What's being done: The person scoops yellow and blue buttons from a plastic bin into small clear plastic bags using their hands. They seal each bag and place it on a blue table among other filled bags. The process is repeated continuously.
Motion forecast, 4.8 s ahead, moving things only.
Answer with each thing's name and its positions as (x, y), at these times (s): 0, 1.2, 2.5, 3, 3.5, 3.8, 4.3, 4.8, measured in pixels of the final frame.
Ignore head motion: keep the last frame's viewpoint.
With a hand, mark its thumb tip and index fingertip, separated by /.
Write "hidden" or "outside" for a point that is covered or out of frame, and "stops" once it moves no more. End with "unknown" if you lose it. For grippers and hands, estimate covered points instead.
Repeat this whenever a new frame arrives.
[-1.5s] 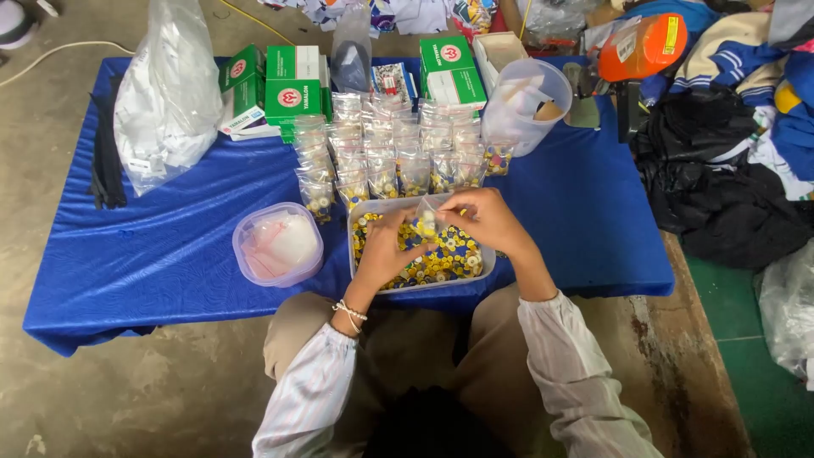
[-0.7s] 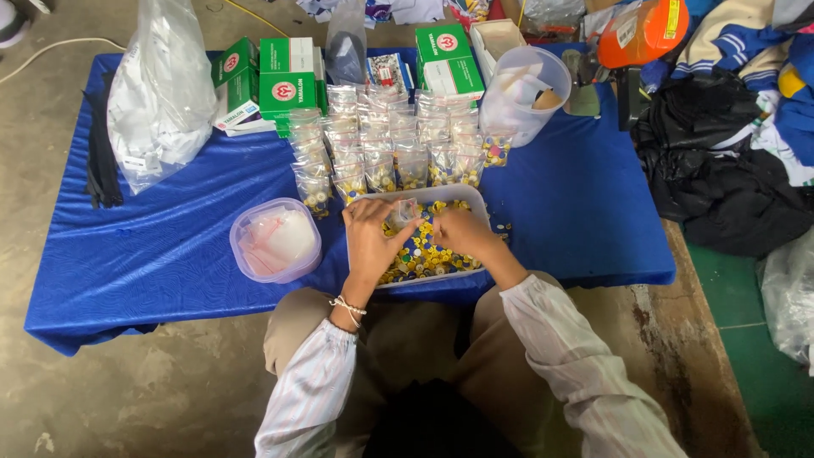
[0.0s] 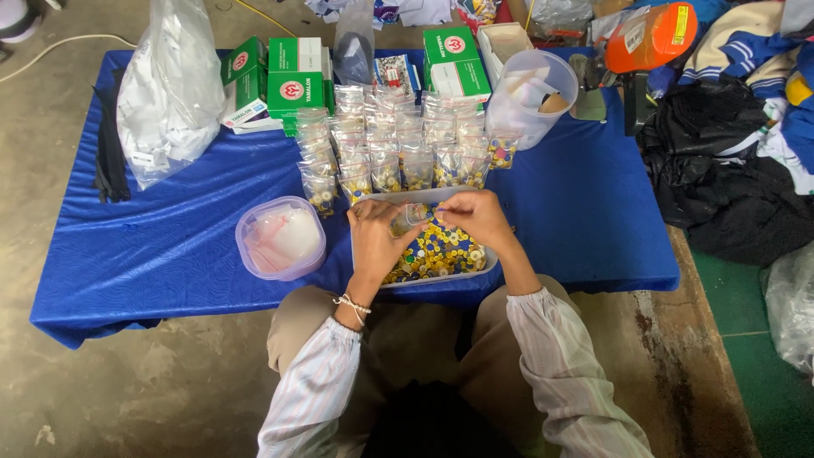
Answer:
small clear zip bag of buttons: (411, 216) (438, 200) (514, 154) (504, 156) stops
small clear zip bag for buttons: hidden hidden hidden hidden hidden hidden (361, 196) (403, 211)
left hand: (423, 224)/(405, 204) (439, 220)/(421, 239) (339, 201)/(352, 187) (235, 217)/(239, 212) (285, 251)/(269, 226) (271, 236)/(268, 232) (344, 194)/(344, 189) (418, 225)/(404, 219)
right hand: (439, 215)/(437, 210) (445, 202)/(446, 208) (529, 148)/(524, 145) (516, 154)/(516, 149) (529, 153)/(533, 150) (545, 184)/(544, 183) (454, 216)/(443, 207) (415, 214)/(417, 220)

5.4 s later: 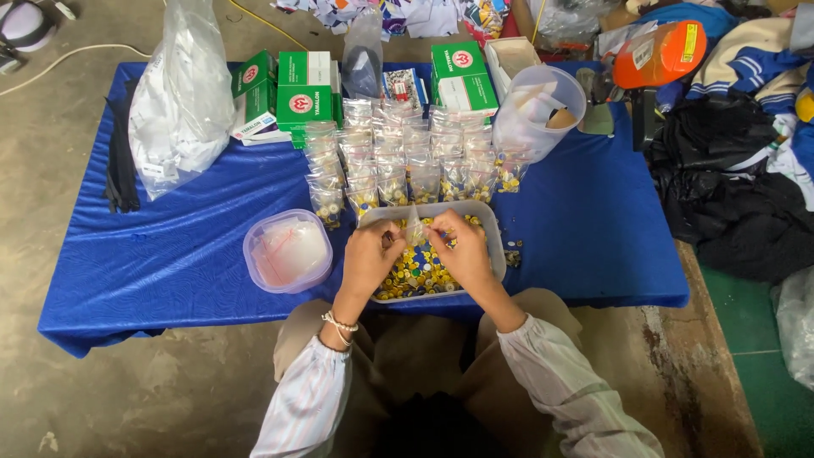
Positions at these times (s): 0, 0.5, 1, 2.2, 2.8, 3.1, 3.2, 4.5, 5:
small clear zip bag for buttons: (415, 229) (419, 230) (420, 234) (419, 238) (413, 238) (426, 240) (423, 241) (415, 244) (416, 246)
left hand: (399, 237)/(399, 245) (424, 239)/(420, 241) (413, 241)/(412, 246) (399, 240)/(406, 230) (393, 232)/(401, 216) (428, 253)/(428, 233) (426, 248)/(422, 238) (424, 254)/(414, 230) (421, 258)/(414, 235)
right hand: (428, 230)/(432, 226) (430, 233)/(426, 228) (425, 246)/(424, 241) (444, 237)/(437, 223) (428, 244)/(433, 230) (419, 250)/(427, 240) (420, 246)/(427, 237) (432, 235)/(427, 227) (428, 236)/(430, 225)

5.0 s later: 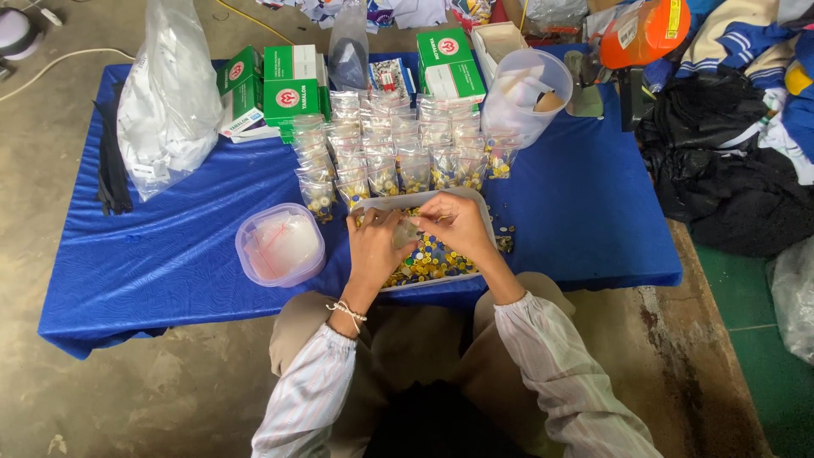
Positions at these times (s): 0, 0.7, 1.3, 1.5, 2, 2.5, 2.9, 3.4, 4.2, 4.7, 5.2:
small clear zip bag for buttons: (406, 232) (387, 212) (394, 223) (399, 228) (401, 229) (400, 222) (379, 205) (385, 207) (400, 228) (397, 222) (387, 211)
left hand: (412, 243)/(403, 221) (400, 221)/(380, 203) (403, 234)/(390, 211) (409, 240)/(398, 217) (410, 240)/(401, 216) (410, 227)/(398, 209) (395, 210)/(375, 190) (401, 212)/(380, 191) (411, 236)/(403, 212) (409, 230)/(397, 206) (401, 217)/(384, 201)
right hand: (415, 221)/(417, 210) (409, 260)/(427, 268) (420, 228)/(416, 222) (419, 222)/(418, 211) (419, 219)/(414, 211) (427, 203)/(424, 194) (376, 263)/(378, 263) (368, 275)/(376, 270) (415, 216)/(410, 207) (421, 201)/(417, 196) (385, 272)/(384, 262)

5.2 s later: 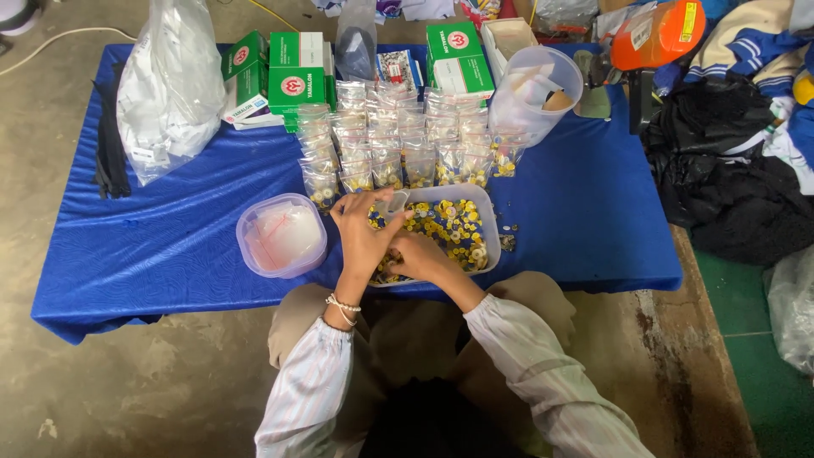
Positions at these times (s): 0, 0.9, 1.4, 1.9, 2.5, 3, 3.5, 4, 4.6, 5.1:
small clear zip bag for buttons: (393, 205) (396, 214) (403, 221) (403, 224) (406, 225) (405, 214) (399, 208) (397, 220) stops
left hand: (407, 211)/(390, 195) (408, 222)/(398, 201) (413, 228)/(406, 206) (417, 232)/(408, 210) (419, 235)/(411, 213) (413, 214)/(403, 191) (414, 215)/(400, 189) (416, 224)/(403, 198) (417, 226)/(407, 209) (418, 228)/(407, 209)
right hand: (388, 266)/(387, 256) (436, 215)/(428, 204) (427, 214)/(421, 202) (418, 210)/(414, 199) (415, 219)/(409, 199) (404, 245)/(431, 250) (413, 254)/(411, 251) (435, 211)/(434, 199) (424, 210)/(420, 199) (414, 216)/(411, 205)

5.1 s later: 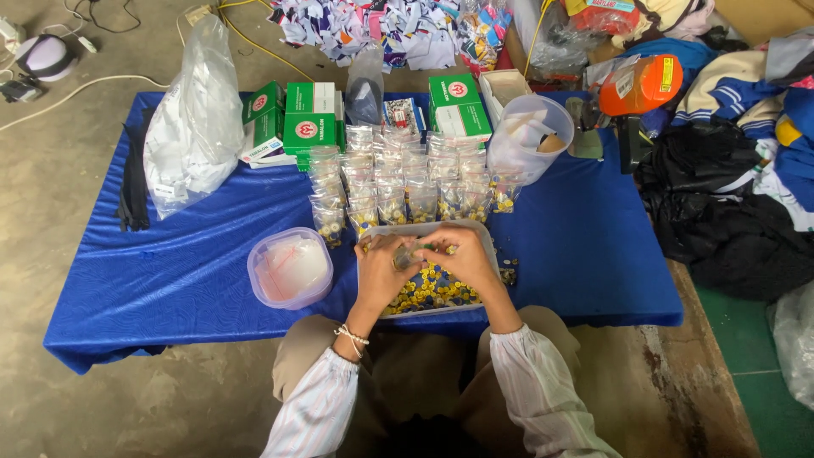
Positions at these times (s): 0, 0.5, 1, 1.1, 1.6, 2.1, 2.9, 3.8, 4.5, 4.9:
small clear zip bag for buttons: (406, 256) (395, 245) (392, 247) (392, 247) (406, 232) (401, 233) (397, 240) (411, 249) (411, 250) (402, 235)
left hand: (422, 263)/(411, 244) (405, 251)/(397, 234) (405, 251)/(397, 236) (406, 250)/(395, 236) (417, 238)/(406, 227) (413, 240)/(402, 221) (409, 246)/(398, 228) (423, 255)/(414, 238) (425, 252)/(416, 239) (413, 236)/(402, 231)
right hand: (417, 251)/(415, 241) (419, 274)/(424, 267) (411, 294)/(409, 290) (412, 287)/(409, 282) (432, 223)/(433, 215) (432, 220)/(432, 221) (411, 276)/(411, 268) (425, 241)/(425, 232) (421, 240)/(422, 226) (431, 244)/(434, 238)

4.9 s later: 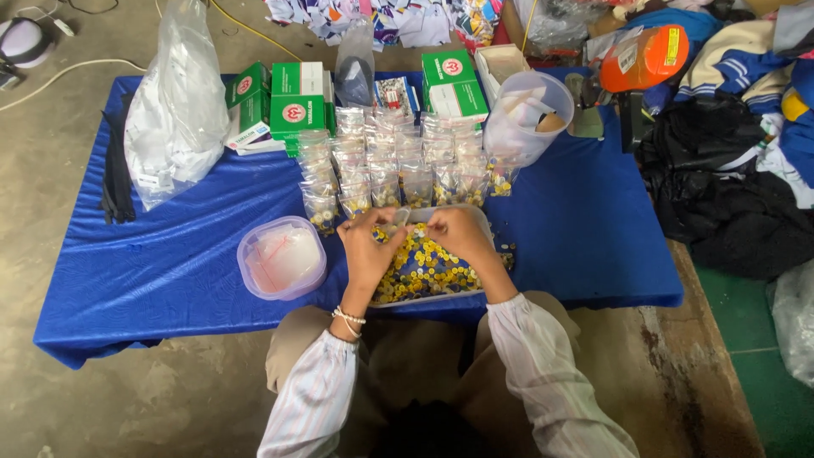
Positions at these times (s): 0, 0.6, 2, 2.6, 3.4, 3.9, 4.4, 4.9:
small clear zip bag for buttons: (393, 223) (385, 221) (405, 239) (420, 226) (444, 208) (448, 171) (451, 165) (516, 161)
left hand: (405, 223)/(394, 219) (398, 221)/(385, 207) (419, 237)/(404, 232) (433, 242)/(434, 231) (438, 211)/(448, 205) (449, 198)/(450, 186) (460, 200)/(456, 181) (399, 243)/(395, 215)
right hand: (425, 230)/(427, 225) (401, 278)/(400, 274) (412, 238)/(413, 228) (433, 224)/(433, 224) (452, 187)/(447, 188) (459, 158)/(454, 116) (452, 175)/(456, 168) (533, 158)/(528, 160)

